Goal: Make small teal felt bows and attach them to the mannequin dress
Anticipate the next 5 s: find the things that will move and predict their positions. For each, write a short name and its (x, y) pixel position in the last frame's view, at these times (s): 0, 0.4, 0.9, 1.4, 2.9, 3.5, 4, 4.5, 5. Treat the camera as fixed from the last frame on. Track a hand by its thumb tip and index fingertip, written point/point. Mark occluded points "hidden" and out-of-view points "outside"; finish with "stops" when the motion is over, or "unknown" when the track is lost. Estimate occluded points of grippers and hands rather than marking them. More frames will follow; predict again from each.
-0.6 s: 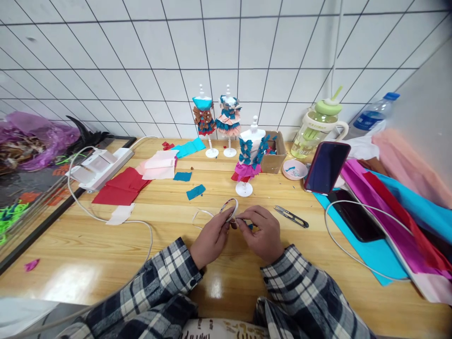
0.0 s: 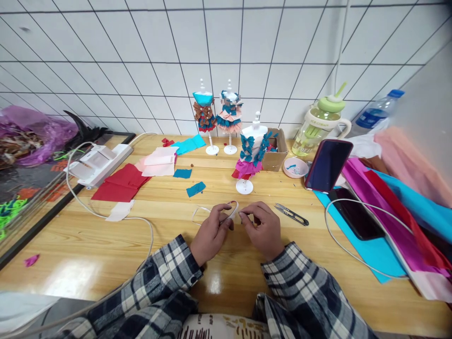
white tape ring: (230, 211) (226, 206) (224, 203) (225, 201) (233, 210) (232, 209) (187, 189) (181, 193) (181, 193)
black thread snips: (292, 215) (292, 215) (287, 207) (274, 199) (239, 215) (246, 208) (268, 210) stops
left hand: (230, 220)/(233, 209) (225, 215)/(228, 208) (224, 211)/(225, 205) (225, 210)/(225, 204) (234, 221)/(235, 206) (229, 217)/(231, 201) (191, 198)/(187, 185) (240, 216)/(240, 215) (244, 219)/(242, 219)
right hand: (242, 214)/(240, 216) (260, 204)/(261, 201) (278, 210)/(284, 204) (272, 202)/(267, 198) (242, 214)/(240, 225) (248, 210)/(247, 215) (266, 215)/(270, 211) (266, 213)/(259, 206) (266, 208)/(263, 208)

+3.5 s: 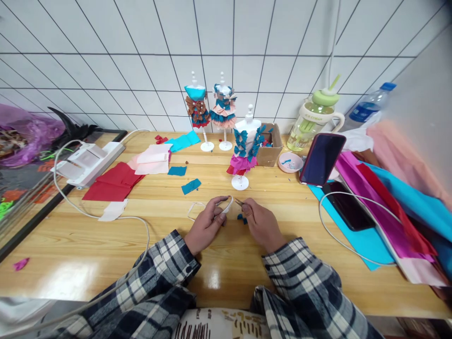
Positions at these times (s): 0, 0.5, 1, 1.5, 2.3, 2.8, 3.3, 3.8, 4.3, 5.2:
white tape ring: (227, 205) (181, 187) (175, 191) stops
black thread snips: (241, 203) (264, 206) (264, 209) (263, 207) (267, 213) stops
small teal felt bow: (242, 218) (242, 218) (242, 218) (243, 220) (227, 210) (227, 217) (224, 217) (226, 210) (226, 209) (221, 207)
left hand: (225, 213)/(226, 198) (185, 195)/(182, 182) (235, 212)/(236, 211) (240, 215)/(238, 215) (224, 209)/(221, 208) (227, 211)/(230, 225) (225, 211)/(223, 216) (226, 209)/(225, 213) (227, 209)/(227, 212) (224, 208)/(221, 210)
right hand: (244, 206)/(242, 211) (261, 210)/(265, 206) (261, 209)/(254, 201) (261, 204)/(259, 204) (232, 208)/(260, 180) (232, 218)/(256, 187) (232, 223)/(242, 201) (231, 213)/(229, 212) (232, 211)/(230, 209) (232, 219)/(220, 209)

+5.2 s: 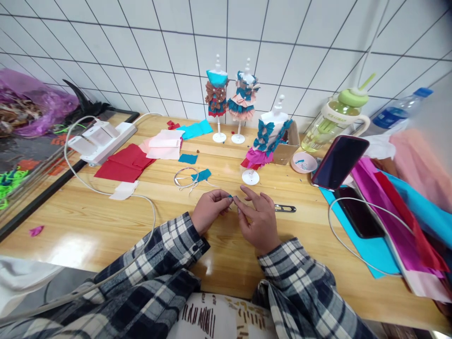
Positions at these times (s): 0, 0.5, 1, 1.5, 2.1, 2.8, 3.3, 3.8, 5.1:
small teal felt bow: (232, 198) (236, 200) (241, 204) (240, 204) (238, 207) (241, 202) (272, 176) (270, 153) (260, 149)
mini mannequin with magenta skirt and teal bows: (267, 139) (267, 139) (267, 139) (267, 139) (267, 139) (267, 139) (266, 141) (265, 138) (261, 130)
left hand: (235, 200)/(231, 201) (238, 201)/(234, 203) (232, 204)/(236, 196) (236, 204)/(238, 204) (237, 207)/(236, 208) (236, 203)/(237, 203) (257, 170)/(256, 177) (238, 185)/(237, 192) (240, 183)/(238, 196)
right hand: (242, 211)/(231, 199) (251, 209)/(238, 197) (248, 206)/(242, 205) (244, 209)/(244, 204) (244, 207)/(243, 201) (243, 201)/(245, 202) (279, 179)/(277, 176) (272, 156)/(268, 157) (266, 152)/(266, 162)

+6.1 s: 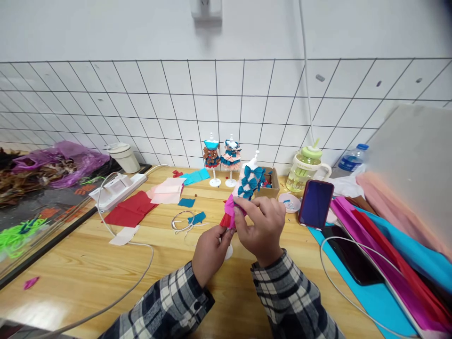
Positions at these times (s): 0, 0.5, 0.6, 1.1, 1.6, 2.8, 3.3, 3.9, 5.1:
small teal felt bow: (239, 198) (234, 199) (232, 197) (223, 196) hidden hidden hidden hidden hidden
mini mannequin with magenta skirt and teal bows: (244, 192) (236, 192) (235, 190) (229, 188) (232, 181) (228, 180) (216, 196) (222, 194) (242, 203)
small pink dish: (290, 202) (290, 202) (290, 202) (290, 202) (290, 202) (290, 202) (290, 202) (285, 201) (282, 231)
left hand: (231, 230)/(232, 240) (230, 228)/(228, 242) (231, 227)/(229, 242) (229, 228)/(231, 240) (233, 210)/(233, 221) (227, 205)/(228, 204) (218, 215)/(222, 216) (222, 214)/(225, 212) (233, 228)/(238, 222)
right hand: (238, 208)/(234, 200) (247, 210)/(242, 208) (247, 209)/(242, 205) (258, 210)/(251, 206) (267, 250)/(262, 239) (268, 244)/(262, 244) (274, 240)/(272, 236) (282, 211)/(284, 211) (290, 237)/(290, 237)

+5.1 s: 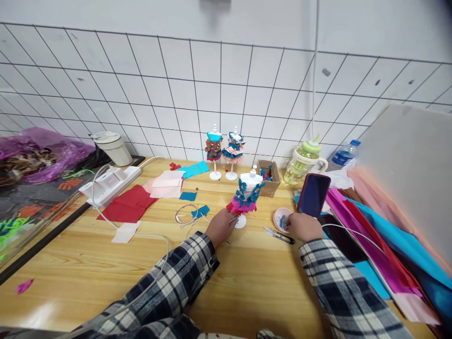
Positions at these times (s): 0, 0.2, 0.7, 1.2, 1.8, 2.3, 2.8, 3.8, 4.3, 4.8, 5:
tiny bead: hidden hidden (289, 216) (248, 233) (246, 240) (247, 240) (247, 244) (256, 187) (259, 185) stops
left hand: (237, 220)/(241, 214) (238, 219)/(242, 213) (237, 220)/(237, 212) (244, 233)/(248, 238) (246, 239)/(245, 243) (248, 241)/(247, 246) (248, 244)/(247, 249) (243, 236)/(246, 237) (242, 231)/(247, 228) stops
right hand: (290, 225)/(289, 225) (286, 225)/(286, 224) (290, 216)/(286, 217) (251, 234)/(248, 232) (248, 240)/(245, 235) (248, 240)/(247, 241) (248, 245)/(249, 246) (260, 191)/(259, 188) (262, 188)/(260, 185) stops

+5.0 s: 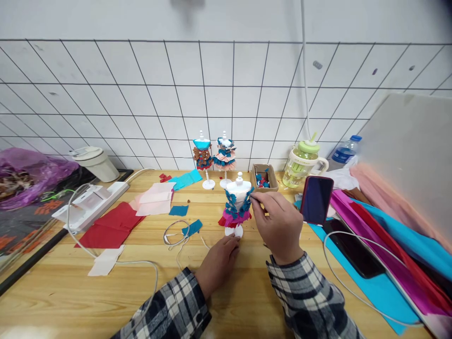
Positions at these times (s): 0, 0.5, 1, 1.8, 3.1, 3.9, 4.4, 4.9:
mini mannequin with magenta skirt and teal bows: (237, 203) (236, 203) (237, 204) (239, 205) (244, 208) (249, 211) (249, 212) (239, 203)
tiny bead: (251, 197) (248, 192) (246, 221) (242, 271) (257, 201) (267, 201) (266, 200) hidden
left hand: (238, 249)/(245, 243) (239, 250)/(245, 242) (238, 249)/(245, 243) (240, 270)/(245, 272) (234, 236)/(236, 241) (235, 241)/(236, 247) (233, 242)/(236, 246) (233, 233)/(233, 235)
right hand: (255, 201)/(251, 196) (255, 199)/(249, 192) (252, 205)/(254, 191) (246, 274)/(241, 270) (265, 205)/(261, 201) (273, 206)/(269, 203) (272, 205)/(266, 203) (286, 207)/(287, 188)

